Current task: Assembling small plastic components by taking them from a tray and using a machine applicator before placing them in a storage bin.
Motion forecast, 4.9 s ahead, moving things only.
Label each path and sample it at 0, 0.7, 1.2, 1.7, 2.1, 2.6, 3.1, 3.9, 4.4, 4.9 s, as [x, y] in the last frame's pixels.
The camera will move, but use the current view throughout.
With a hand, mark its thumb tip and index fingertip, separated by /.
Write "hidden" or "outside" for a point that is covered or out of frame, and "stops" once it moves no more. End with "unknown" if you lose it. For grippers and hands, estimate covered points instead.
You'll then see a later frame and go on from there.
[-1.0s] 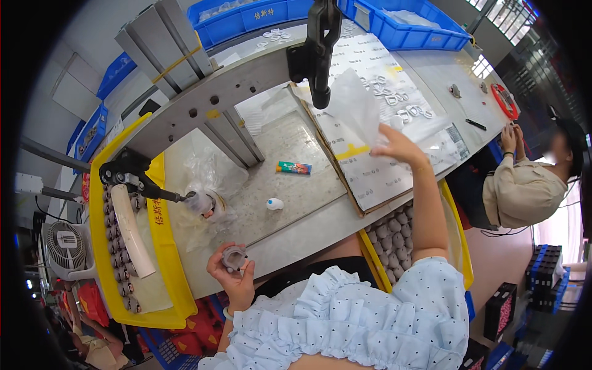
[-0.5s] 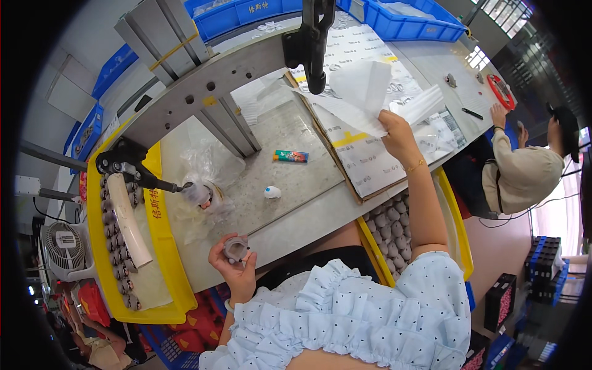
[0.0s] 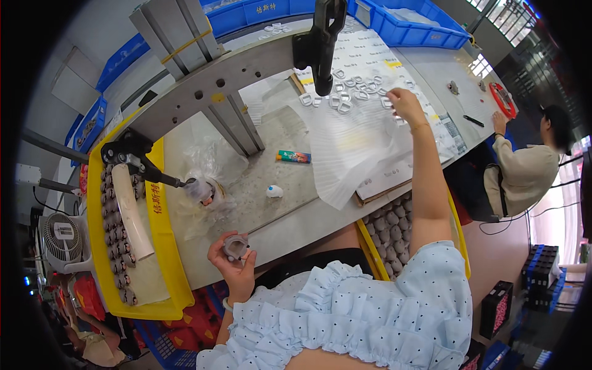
gray plastic penguin shell: [236, 248] [238, 241] [251, 237] [254, 245] [231, 248] [194, 254] [185, 222] [205, 194] stops
white plastic belly cover: hidden [298, 175] [278, 219] [249, 245] [217, 253] [177, 260] [174, 228] [201, 196] [213, 194] hidden
gray penguin toy with white belly: [205, 193] [205, 193] [205, 193] [205, 193] [205, 193] [205, 193] [213, 182] [265, 233] [306, 245] [439, 239]
left hand: [255, 252]/[220, 239] [259, 248]/[234, 220] [273, 247]/[249, 218] [279, 252]/[252, 221] [232, 238]/[230, 224] [204, 252]/[192, 236] [202, 217]/[182, 205] [207, 195]/[200, 184] [54, 238]/[47, 212] unknown
right hand: [387, 97]/[387, 97] [316, 173]/[304, 166] [296, 224]/[283, 203] [273, 250]/[255, 237] [221, 240]/[196, 226] [191, 206]/[187, 198] [210, 196]/[214, 170] [267, 242]/[265, 216] [311, 238]/[292, 237] [430, 234]/[439, 231]

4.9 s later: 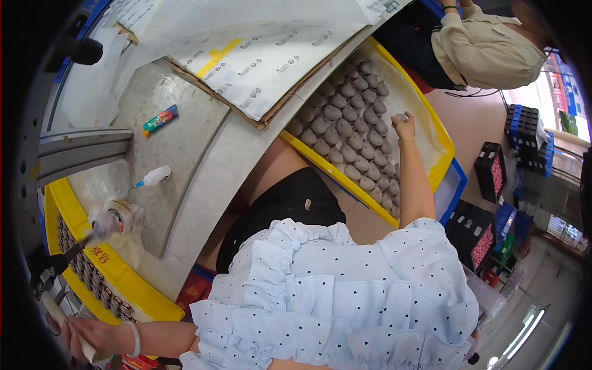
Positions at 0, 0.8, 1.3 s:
gray plastic penguin shell: hidden [129, 306] [135, 319]
right hand: [388, 117]/[399, 110] [295, 122]/[284, 110] [173, 175]/[163, 161]

